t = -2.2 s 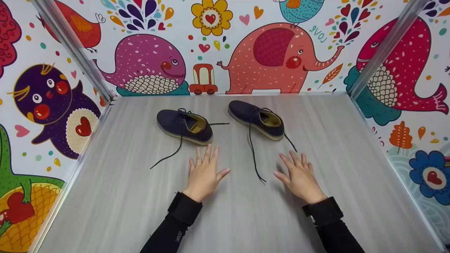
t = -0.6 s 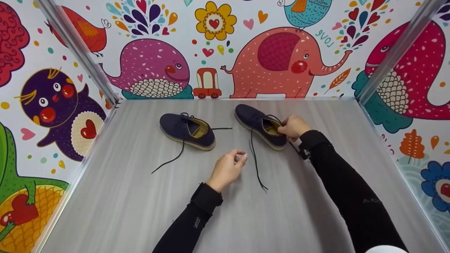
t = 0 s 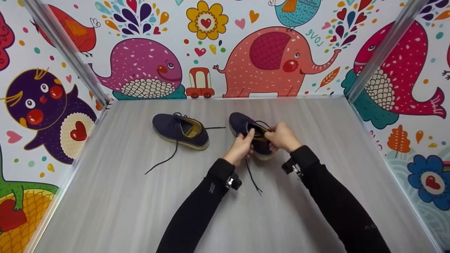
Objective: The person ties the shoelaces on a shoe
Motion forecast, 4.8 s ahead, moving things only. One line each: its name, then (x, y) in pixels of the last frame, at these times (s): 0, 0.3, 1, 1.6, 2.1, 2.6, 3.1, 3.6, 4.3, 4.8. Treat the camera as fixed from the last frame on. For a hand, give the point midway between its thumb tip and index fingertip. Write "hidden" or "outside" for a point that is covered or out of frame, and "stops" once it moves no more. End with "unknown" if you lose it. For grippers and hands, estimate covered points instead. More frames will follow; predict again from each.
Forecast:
navy lace-up shoe with yellow lining: (251, 134) (249, 132) (244, 177) (246, 186) (238, 187) (237, 187) (237, 187) (238, 187) (245, 192) (246, 192)
left hand: (250, 136) (244, 135) (237, 176) (230, 180) (233, 179) (218, 165) (212, 165) (189, 180) (195, 177) (215, 141)
right hand: (266, 136) (266, 141) (259, 193) (264, 193) (254, 182) (246, 180) (251, 176) (279, 180) (288, 178) (300, 186)

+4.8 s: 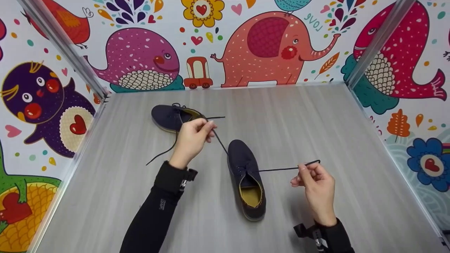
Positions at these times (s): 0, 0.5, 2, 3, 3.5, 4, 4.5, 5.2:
left hand: (214, 129) (256, 120) (211, 154) (239, 167) (228, 178) (226, 182) (238, 174) (242, 170)
right hand: (300, 171) (300, 170) (230, 139) (267, 170) (303, 155) (298, 166) (275, 169) (249, 170)

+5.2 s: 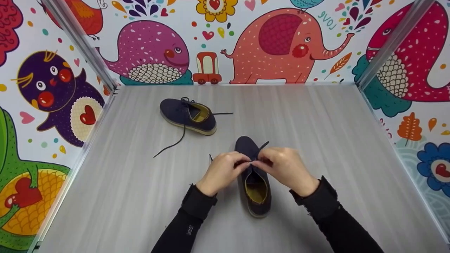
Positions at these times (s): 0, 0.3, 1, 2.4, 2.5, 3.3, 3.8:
left hand: (250, 166) (248, 167) (247, 168) (239, 171) (239, 171) (221, 179) (226, 178)
right hand: (257, 166) (254, 170) (262, 169) (274, 170) (267, 173) (284, 179) (282, 180)

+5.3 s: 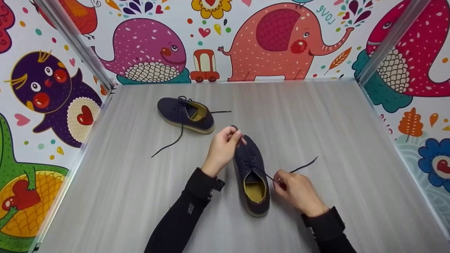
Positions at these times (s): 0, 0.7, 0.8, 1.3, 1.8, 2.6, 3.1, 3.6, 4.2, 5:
left hand: (242, 139) (237, 153) (238, 156) (238, 160) stops
right hand: (276, 186) (275, 185) (275, 184) (271, 185) (267, 167) (290, 155) (296, 146) (219, 140) (246, 151) (243, 173)

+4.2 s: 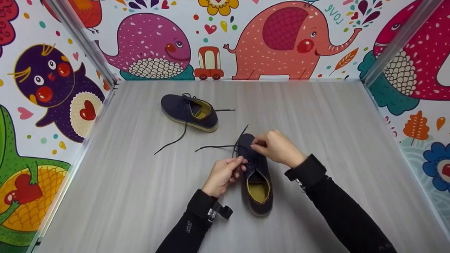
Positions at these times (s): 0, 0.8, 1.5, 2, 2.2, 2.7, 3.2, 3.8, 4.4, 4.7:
left hand: (245, 163) (244, 163) (240, 150) (241, 163) (238, 176) (228, 189) (229, 174) (239, 171) (236, 161) (243, 164)
right hand: (251, 151) (247, 172) (252, 165) (255, 161) stops

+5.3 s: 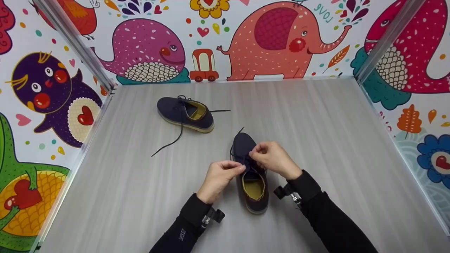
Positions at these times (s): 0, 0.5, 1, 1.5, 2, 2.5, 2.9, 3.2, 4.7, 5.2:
left hand: (244, 170) (254, 181) (243, 164) (244, 166) (243, 168) (242, 168) (242, 167) (242, 166) (246, 168) (246, 162)
right hand: (251, 159) (251, 158) (247, 165) (249, 175) (255, 174) (253, 164) stops

